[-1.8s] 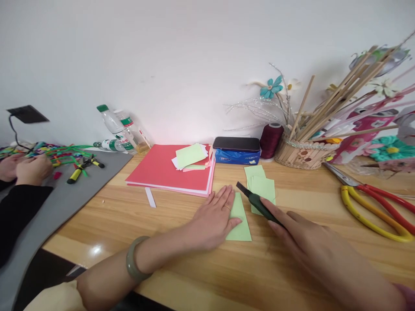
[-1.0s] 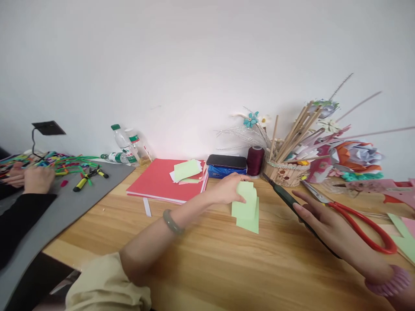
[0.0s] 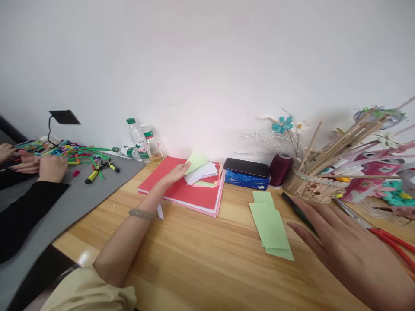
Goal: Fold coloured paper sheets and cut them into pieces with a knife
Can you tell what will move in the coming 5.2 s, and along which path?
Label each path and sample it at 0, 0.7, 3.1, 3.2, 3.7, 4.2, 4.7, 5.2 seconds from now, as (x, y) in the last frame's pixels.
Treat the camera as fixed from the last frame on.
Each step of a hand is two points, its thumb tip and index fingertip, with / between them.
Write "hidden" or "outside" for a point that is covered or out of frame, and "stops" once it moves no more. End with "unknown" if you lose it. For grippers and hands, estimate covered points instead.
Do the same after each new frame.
light green paper sheet: (196, 162) (185, 157) (181, 177) stops
stack of light green paper pieces: (278, 244) (278, 244) (278, 244) (278, 244) (278, 244) (249, 234) (247, 236) (220, 195)
white paper pieces: (202, 174) (194, 174) (275, 221) (272, 223) (283, 243) (254, 241) (256, 249) (228, 201)
bright green paper piece: hidden hidden hidden (214, 156) (266, 229) (259, 222) (252, 229) (221, 192)
left hand: (193, 162)/(196, 170) (182, 156)/(188, 162) (211, 169)/(210, 165) (211, 159)/(212, 160) (262, 210)/(264, 213) (258, 230)/(263, 220) (249, 232)/(256, 213) (222, 194)/(223, 180)
right hand: (293, 231)/(288, 197) (202, 178)/(201, 173) (271, 210)/(271, 210) (267, 213)/(266, 213) (282, 214)/(276, 211) (258, 218)/(254, 218) (267, 220)/(264, 216) (264, 217)/(267, 206)

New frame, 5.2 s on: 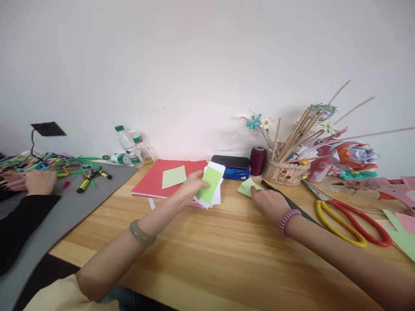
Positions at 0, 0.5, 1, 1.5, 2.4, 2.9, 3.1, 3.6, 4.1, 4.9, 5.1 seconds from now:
stack of light green paper pieces: (209, 188) (229, 196) (240, 201) (241, 193) (243, 203) (241, 201) (239, 200) (243, 200) (240, 196) (234, 186) (234, 186)
white paper pieces: (215, 192) (242, 179) hidden hidden hidden hidden hidden hidden hidden hidden hidden
bright green paper piece: (209, 185) (230, 186) hidden hidden hidden hidden hidden hidden hidden hidden hidden
light green paper piece: (248, 187) (232, 200) hidden hidden hidden hidden hidden hidden hidden hidden hidden
left hand: (209, 186)/(210, 174) (222, 189)/(234, 182) (231, 203)/(247, 190) (229, 190)/(228, 185) (228, 211)/(241, 188) (229, 205)/(225, 181) (226, 203)/(227, 183) (227, 204)/(231, 193) (228, 196)/(229, 190) (206, 175)/(209, 173) (229, 202)/(237, 194)
right hand: (247, 202)/(249, 193) (245, 200)/(236, 199) (248, 202)/(245, 188) (252, 196)/(251, 192) (257, 207)/(249, 189) (255, 204)/(246, 187) (247, 202)/(245, 190) (252, 205)/(251, 188) (248, 190)/(245, 187) (247, 184)/(248, 180) (250, 203)/(251, 197)

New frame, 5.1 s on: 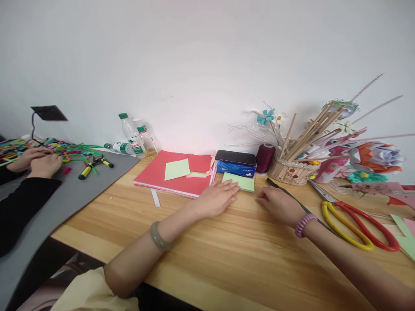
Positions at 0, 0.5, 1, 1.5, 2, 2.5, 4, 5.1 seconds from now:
light green paper sheet: (177, 169) (177, 169) (186, 161) (252, 242) (250, 226) (252, 226) (263, 234) (263, 240)
left hand: (234, 198)/(243, 190) (212, 178)/(213, 170) (181, 167)/(184, 166) (230, 235)/(241, 236) (231, 226)/(228, 226) (238, 227)/(245, 224) (267, 219)/(256, 213) (264, 219)/(256, 218)
right hand: (255, 200)/(256, 194) (305, 193)/(305, 189) (292, 200)/(287, 190) (281, 248)/(259, 242) (264, 230)/(276, 242) (263, 229)/(258, 211) (265, 212)/(267, 221) (264, 211)/(263, 221)

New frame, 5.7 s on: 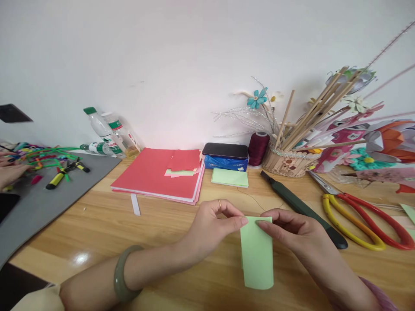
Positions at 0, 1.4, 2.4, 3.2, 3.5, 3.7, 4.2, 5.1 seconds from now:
light green paper sheet: (257, 252) (261, 279) (242, 219) (240, 217) (239, 218) (240, 232) (252, 239) (241, 243)
left hand: (247, 219)/(243, 222) (250, 227)/(243, 229) (225, 187)/(220, 190) (229, 194)/(224, 189) (229, 197)/(224, 193) (227, 215)/(225, 213) (248, 249)/(253, 234) (253, 222)/(233, 225)
right hand: (256, 220)/(258, 227) (243, 231)/(242, 240) (258, 214)/(259, 222) (257, 217)/(257, 223) (259, 216)/(260, 229) (257, 222)/(262, 237) (252, 226)/(256, 236) (253, 226)/(252, 235)

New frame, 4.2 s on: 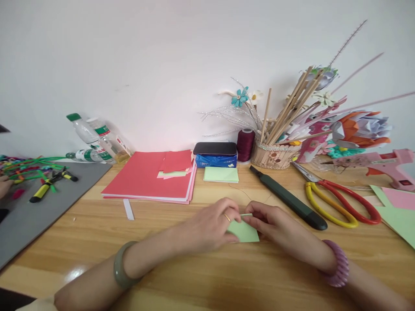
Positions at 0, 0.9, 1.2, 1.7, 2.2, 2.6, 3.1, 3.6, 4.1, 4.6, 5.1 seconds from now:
light green paper sheet: (243, 230) (232, 234) (232, 234) (231, 237) (233, 229) (235, 231) (235, 230) (235, 230) (231, 229) (235, 232) (239, 233)
left hand: (240, 239)/(244, 225) (241, 213)/(224, 218) (240, 213)/(224, 220) (233, 204)/(228, 218) (243, 262)/(248, 254) (236, 252)/(239, 251) (248, 271)/(241, 247) (235, 258)/(234, 242) (234, 256)/(232, 246) (233, 250)/(232, 246) (220, 234)/(229, 221)
right hand: (242, 217)/(247, 227) (242, 217)/(242, 226) (242, 218)/(245, 229) (241, 215)/(246, 229) (243, 218)/(247, 231) (244, 217)/(248, 227) (247, 217)/(248, 225) (261, 224)/(265, 234) (251, 241)/(233, 236) (262, 234)/(242, 220) (255, 234)/(233, 220)

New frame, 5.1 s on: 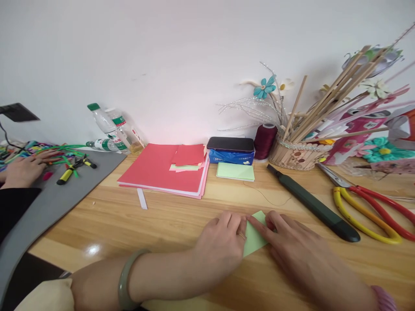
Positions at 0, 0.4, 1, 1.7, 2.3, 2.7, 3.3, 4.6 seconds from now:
light green paper sheet: (254, 234) (253, 230) (259, 236) (254, 236) (256, 248) (258, 251) (262, 257) (250, 249)
left hand: (233, 233)/(242, 221) (249, 252)/(236, 239) (244, 243)/(239, 229) (263, 234)/(256, 225) (260, 232)/(254, 238) (250, 222)/(243, 224) (252, 224)/(242, 227) (250, 207)/(243, 211)
right hand: (272, 238)/(248, 221) (279, 235)/(258, 213) (270, 226)/(257, 225) (266, 230)/(273, 243) (267, 227)/(269, 235) (266, 232)/(268, 237) (269, 226)/(274, 237) (250, 230)/(254, 241)

